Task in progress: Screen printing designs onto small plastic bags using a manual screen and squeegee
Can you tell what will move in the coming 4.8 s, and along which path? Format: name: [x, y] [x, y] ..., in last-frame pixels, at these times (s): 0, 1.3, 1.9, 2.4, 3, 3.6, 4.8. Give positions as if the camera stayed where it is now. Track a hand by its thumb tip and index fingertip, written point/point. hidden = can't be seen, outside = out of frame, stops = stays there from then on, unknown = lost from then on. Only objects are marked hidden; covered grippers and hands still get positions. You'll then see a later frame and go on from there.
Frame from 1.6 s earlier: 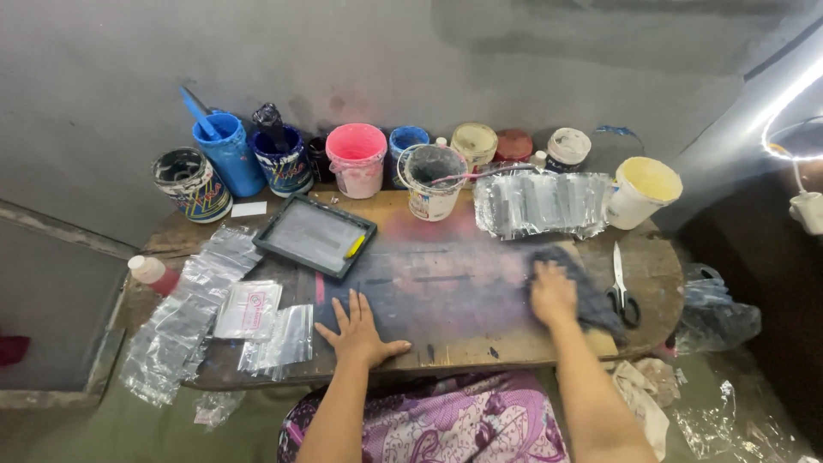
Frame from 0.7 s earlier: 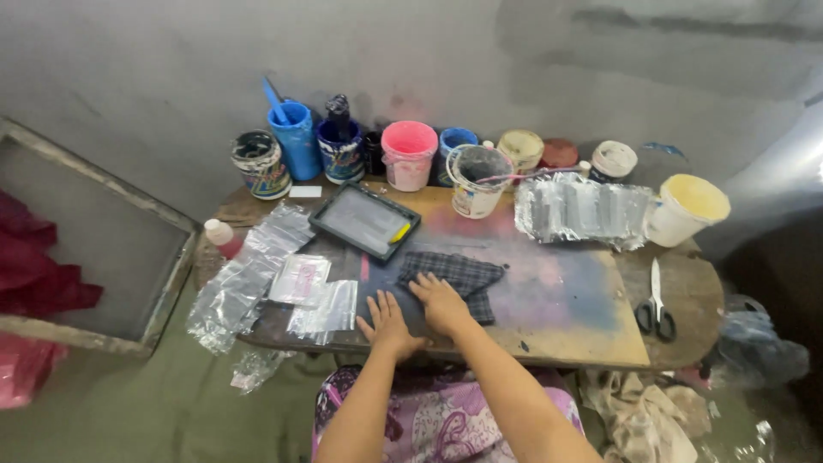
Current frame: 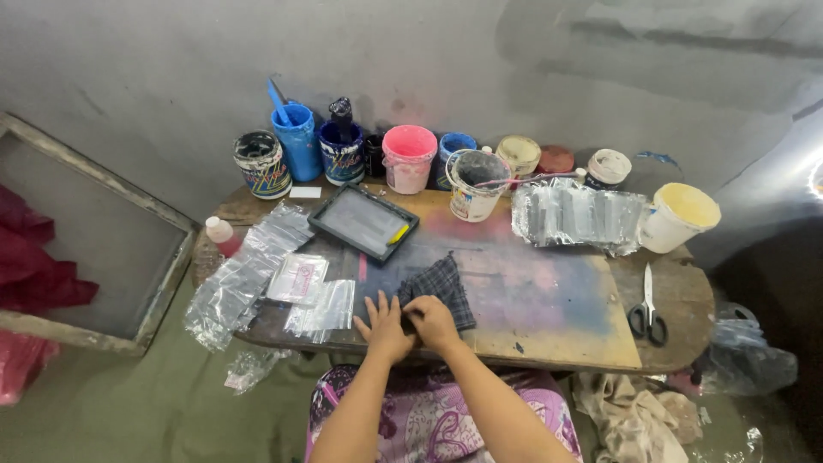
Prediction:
dark plaid cloth: [437, 291] [454, 294] [451, 293] [449, 295] [453, 296] [451, 291] [441, 297]
left hand: [414, 337]/[395, 298] [427, 298]/[429, 293] [422, 297]/[424, 293] [423, 296]/[427, 290] [426, 300]/[428, 297] [425, 301]/[427, 298] [419, 296]/[425, 297]
right hand: [409, 311]/[402, 310] [430, 311]/[433, 288] [426, 311]/[426, 298] [422, 319]/[425, 299] [439, 302]/[433, 286] [441, 305]/[436, 301] [452, 293]/[451, 286]

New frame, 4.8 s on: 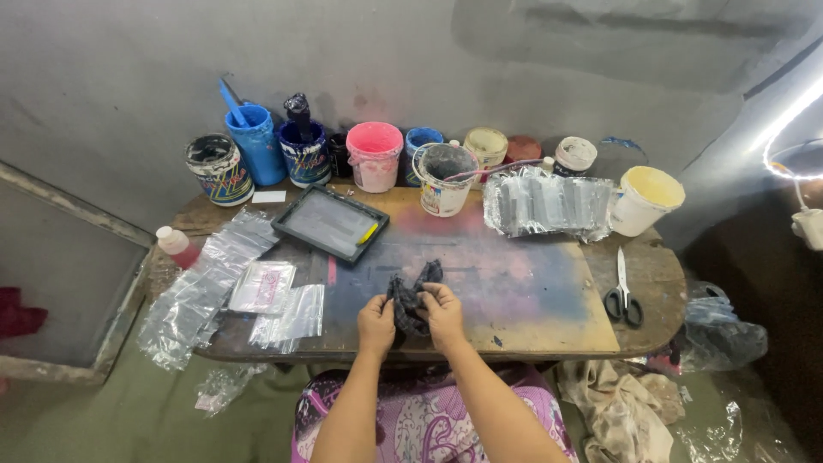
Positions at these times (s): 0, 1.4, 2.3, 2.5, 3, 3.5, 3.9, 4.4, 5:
dark plaid cloth: [411, 298] [547, 290] [581, 292] stops
strip of small clear plastic bags: [292, 315] [292, 315] [292, 315] [292, 315] [282, 315] [281, 308] [364, 305] [377, 303] [394, 302]
left hand: [389, 300]/[396, 300] [398, 306]/[389, 301] [350, 279]/[344, 272] [288, 290]/[285, 285] [304, 323]/[303, 324] [303, 303]/[304, 305] [413, 332]/[408, 331] [403, 331]/[390, 310] [378, 318]/[355, 300]
right hand: [423, 294]/[421, 287] [542, 300]/[536, 292] [467, 305]/[480, 291] [466, 304]/[478, 293] [467, 306]/[477, 295] [467, 307]/[475, 297] [411, 325]/[406, 311] [444, 310]/[445, 306] [451, 311]/[452, 301]

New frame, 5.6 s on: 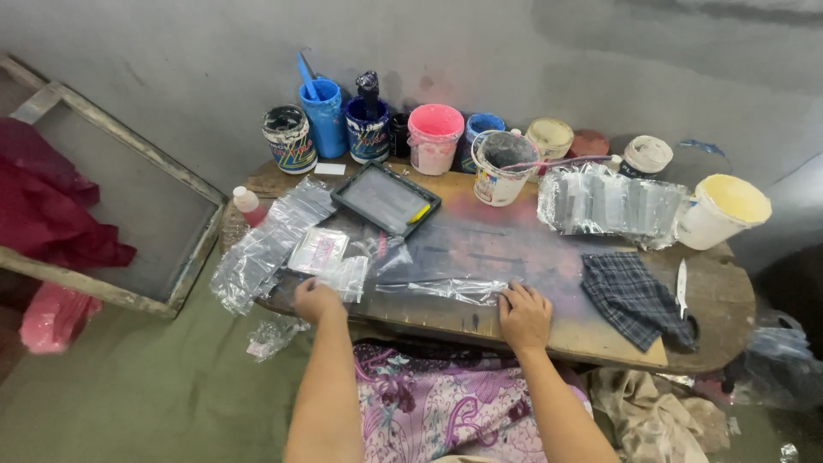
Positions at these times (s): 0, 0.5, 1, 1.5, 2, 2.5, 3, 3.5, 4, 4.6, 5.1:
strip of small clear plastic bags: [444, 289] [455, 284] [492, 282] [504, 276] [489, 272] stops
crinkled clear plastic bag strip: [355, 266] [332, 273] [324, 269] stops
left hand: [320, 287]/[318, 282] [336, 283]/[313, 275] [460, 306]/[453, 283] [461, 299]/[447, 279] [449, 302]/[435, 278] [448, 299]/[428, 277] [447, 298]/[426, 276] [446, 297]/[425, 275] [445, 297]/[424, 273] [448, 297]/[423, 272] [448, 288]/[430, 264]
right hand: [501, 296]/[502, 292] [514, 292]/[514, 286] [513, 293]/[525, 274] [499, 311]/[513, 282] [521, 298]/[537, 282] [525, 297]/[537, 287] [524, 297]/[536, 287] [523, 296]/[536, 287] [523, 296]/[537, 283] [525, 296]/[539, 285] [526, 281]/[546, 268]

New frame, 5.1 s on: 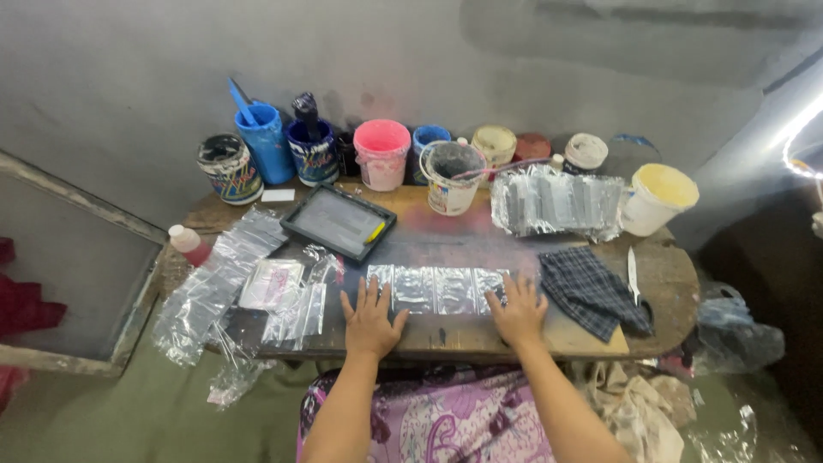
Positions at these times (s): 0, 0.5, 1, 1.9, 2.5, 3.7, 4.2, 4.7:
left hand: [409, 310]/[388, 287] [406, 311]/[402, 282] [412, 306]/[402, 280] [517, 299]/[513, 279] [495, 296]/[470, 274] [418, 290]/[392, 267] [497, 297]/[502, 280] [508, 294]/[507, 274]
right hand: [486, 291]/[503, 275] [377, 298]/[390, 275] [507, 297]/[508, 278] [513, 303]/[507, 284] [503, 299]/[504, 279] [509, 296]/[511, 278] stops

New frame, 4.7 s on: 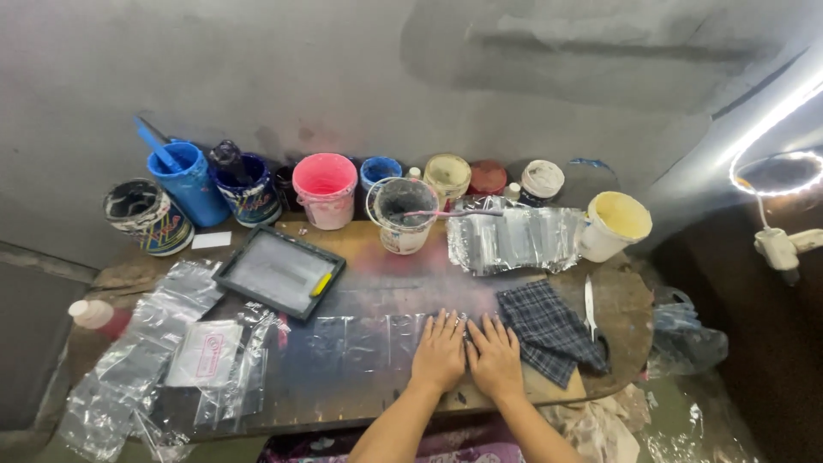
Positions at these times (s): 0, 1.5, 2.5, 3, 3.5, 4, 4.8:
left hand: [464, 342]/[464, 317] [363, 358]/[344, 325] [387, 348]/[375, 323] [454, 342]/[451, 320] [426, 354]/[411, 319] [380, 353]/[360, 319] [454, 337]/[458, 322]

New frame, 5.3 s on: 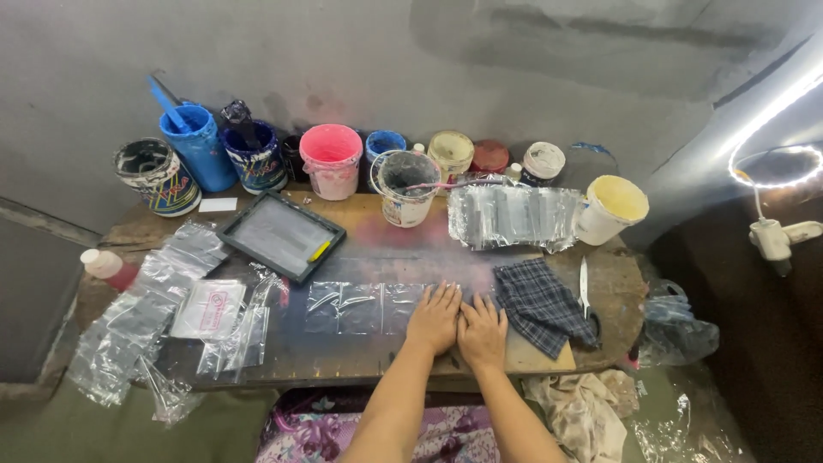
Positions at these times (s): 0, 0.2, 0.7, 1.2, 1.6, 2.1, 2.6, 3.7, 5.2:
small black printing screen with yellow squeegee: [282, 237] [282, 237] [282, 237] [282, 237] [282, 237] [282, 237] [282, 237] [282, 237] [384, 288]
left hand: [458, 314]/[460, 293] [457, 316]/[463, 293] [451, 314]/[459, 290] [435, 319]/[417, 290] [354, 308]/[339, 284] [342, 321]/[333, 305] [340, 330]/[326, 312] [309, 291]/[295, 279] [356, 342]/[362, 340]
right hand: [463, 316]/[459, 306] [461, 316]/[459, 306] [452, 321]/[452, 313] [453, 319]/[450, 308] [453, 318]/[451, 307] [455, 318]/[455, 301] [450, 321]/[455, 309] [448, 319]/[469, 293] [448, 337]/[455, 324]

